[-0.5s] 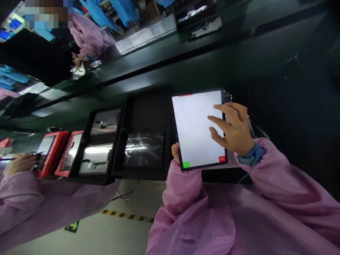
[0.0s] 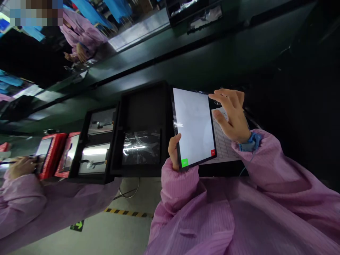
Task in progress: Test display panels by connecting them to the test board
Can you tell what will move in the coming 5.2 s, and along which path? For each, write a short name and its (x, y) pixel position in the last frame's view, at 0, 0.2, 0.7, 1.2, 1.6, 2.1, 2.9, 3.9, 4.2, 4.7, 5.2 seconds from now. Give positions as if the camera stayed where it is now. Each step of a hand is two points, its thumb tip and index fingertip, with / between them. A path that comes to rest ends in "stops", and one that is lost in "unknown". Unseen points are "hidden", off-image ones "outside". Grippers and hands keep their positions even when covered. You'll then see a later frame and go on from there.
display panel with curved black flex cable: hidden (204, 130) (206, 131) (204, 139) (208, 137) (229, 128) (223, 134) (219, 137) stops
right hand: (213, 113)/(207, 98) (214, 124)/(195, 108) (219, 125)/(198, 117) (221, 126)/(198, 115) (214, 132)/(202, 116) (241, 134)/(247, 111) (238, 136)/(242, 117) (233, 132)/(239, 121) (206, 134)/(204, 136) (205, 135)/(206, 137) (228, 107)/(225, 109)

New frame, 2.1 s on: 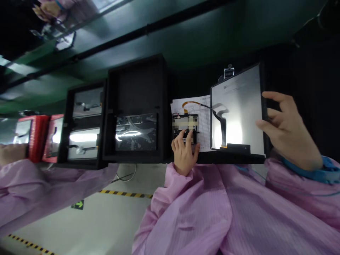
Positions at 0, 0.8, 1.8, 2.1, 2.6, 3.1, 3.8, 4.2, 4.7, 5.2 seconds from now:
display panel with curved black flex cable: (237, 113) (226, 121) (222, 124) (222, 124) (222, 124) (222, 124) (225, 128) (227, 123) (174, 125) (130, 130)
left hand: (198, 143)/(191, 131) (197, 105)/(196, 96) (202, 120)/(200, 121) (202, 121)/(201, 122) (202, 121)/(202, 123) (196, 122)/(183, 104) (224, 152)/(216, 131) (218, 150)/(199, 129) (157, 138)/(159, 140) (130, 137)/(130, 139)
right hand: (249, 121)/(259, 94) (242, 123)/(248, 103) (238, 119)/(245, 107) (208, 120)/(206, 123) (206, 121)/(208, 123) (235, 90)/(231, 92) (229, 84)/(237, 84) (246, 77)/(257, 62) (237, 82)/(237, 76) (227, 92)/(226, 89)

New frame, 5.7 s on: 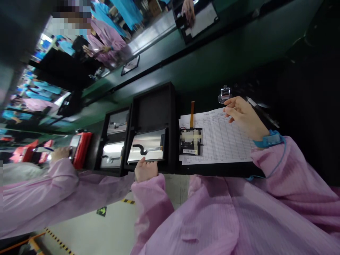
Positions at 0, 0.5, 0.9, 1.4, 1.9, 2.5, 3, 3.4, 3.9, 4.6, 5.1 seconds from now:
display panel with short orange connector: hidden hidden hidden hidden hidden hidden outside (216, 130) (208, 129) (221, 148) (227, 146)
left hand: (147, 157)/(147, 153) (155, 165)/(134, 161) (222, 159)/(225, 147) (230, 161)/(238, 155) (231, 162)/(238, 156) (231, 162)/(239, 156) (238, 172)/(243, 153) (225, 146)/(223, 132) (204, 142)/(203, 128) (212, 173)/(208, 168) (234, 174)/(229, 165)
right hand: (226, 109)/(224, 106) (221, 102)/(224, 84) (226, 113)/(227, 92) unknown

